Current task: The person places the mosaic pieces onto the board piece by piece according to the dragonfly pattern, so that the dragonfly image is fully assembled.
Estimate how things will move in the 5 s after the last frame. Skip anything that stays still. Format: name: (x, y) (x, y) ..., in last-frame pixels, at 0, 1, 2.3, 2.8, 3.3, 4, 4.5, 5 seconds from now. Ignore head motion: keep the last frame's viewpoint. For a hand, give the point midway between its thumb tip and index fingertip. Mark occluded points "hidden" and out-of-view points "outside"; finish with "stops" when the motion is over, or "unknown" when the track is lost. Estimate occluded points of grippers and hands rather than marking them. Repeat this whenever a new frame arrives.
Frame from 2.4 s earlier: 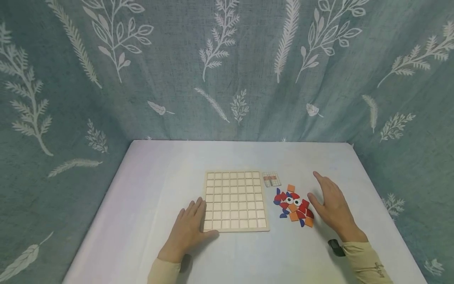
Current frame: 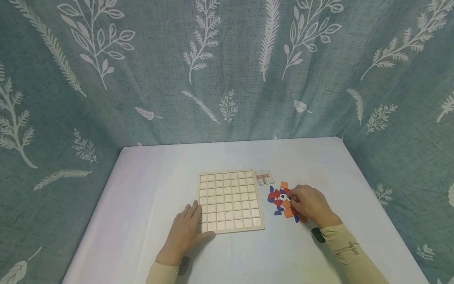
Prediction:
white eye tile: (290, 198) (275, 185) (228, 175) (220, 182) stops
right hand: (282, 199) (268, 187) (221, 175) (212, 182) (212, 182) (211, 183) (212, 183) (227, 179)

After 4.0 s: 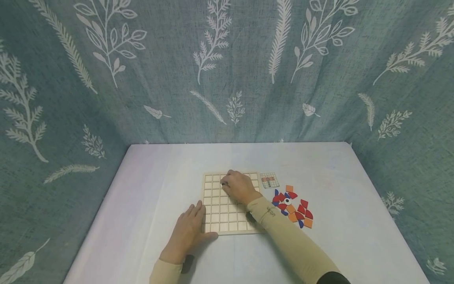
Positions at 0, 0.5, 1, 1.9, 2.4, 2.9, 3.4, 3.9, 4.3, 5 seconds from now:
white eye tile: (287, 201) (287, 201) (287, 201) (287, 201) (287, 201) (287, 200) (289, 199) (288, 198) (287, 194) (271, 187)
right hand: (216, 183) (217, 183) (233, 180) (279, 183) (282, 199) (281, 200) (282, 199) (281, 198) (278, 194) (264, 187)

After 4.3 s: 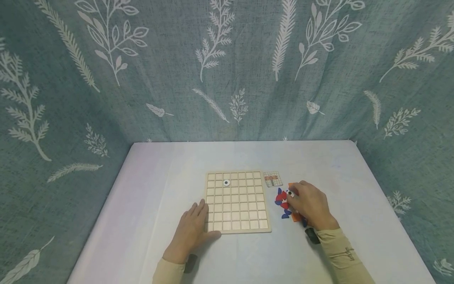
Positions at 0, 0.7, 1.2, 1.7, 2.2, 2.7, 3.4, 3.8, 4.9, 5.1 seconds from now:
white eye tile: (290, 193) (274, 186) (266, 183) (257, 180) (244, 179) (234, 183) stops
right hand: (282, 194) (267, 186) (258, 183) (250, 181) (236, 179) (228, 181) (228, 182) (229, 182) (272, 186) (277, 191)

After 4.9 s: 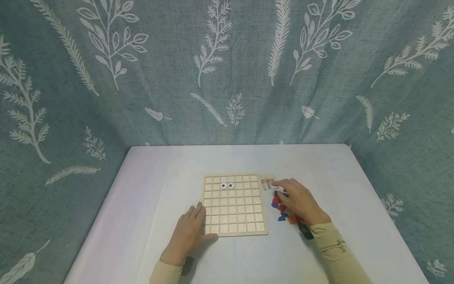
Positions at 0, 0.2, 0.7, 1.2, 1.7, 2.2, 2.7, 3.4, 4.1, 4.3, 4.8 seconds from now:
red quarter-circle tile: hidden hidden (282, 196) (281, 195) (271, 193) (248, 189) (230, 190) (224, 194) stops
right hand: (268, 188) (273, 193) (273, 196) (275, 197) (264, 193) (242, 190) (225, 190) (217, 193) stops

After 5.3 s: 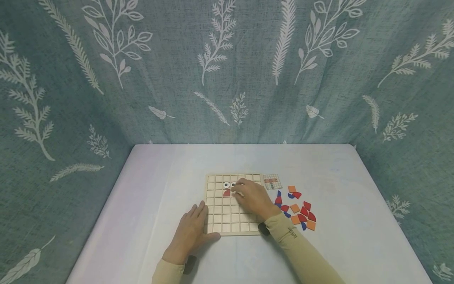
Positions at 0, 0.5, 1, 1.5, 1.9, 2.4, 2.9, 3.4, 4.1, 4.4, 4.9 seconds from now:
red quarter-circle tile: (297, 195) (297, 195) (297, 195) (297, 195) (297, 195) (299, 196) (301, 196) (295, 192) (278, 189) (270, 188) (253, 187)
right hand: (227, 192) (253, 187) (275, 187) (288, 193) (290, 195) (291, 197) (291, 198) (286, 194) (270, 190) (262, 187) (246, 187)

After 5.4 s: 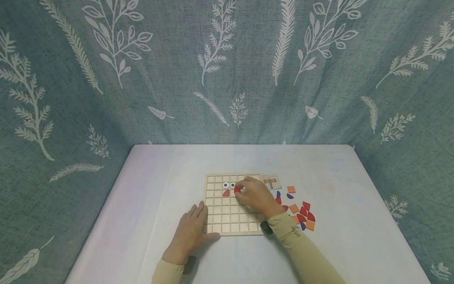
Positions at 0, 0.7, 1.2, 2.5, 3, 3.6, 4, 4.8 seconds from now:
red mosaic tile: (278, 200) (278, 200) (278, 200) (278, 200) (278, 201) (274, 199) (252, 193) (228, 196)
right hand: (230, 189) (226, 191) (226, 192) (275, 200) (271, 201) (268, 199) (246, 194) (222, 196)

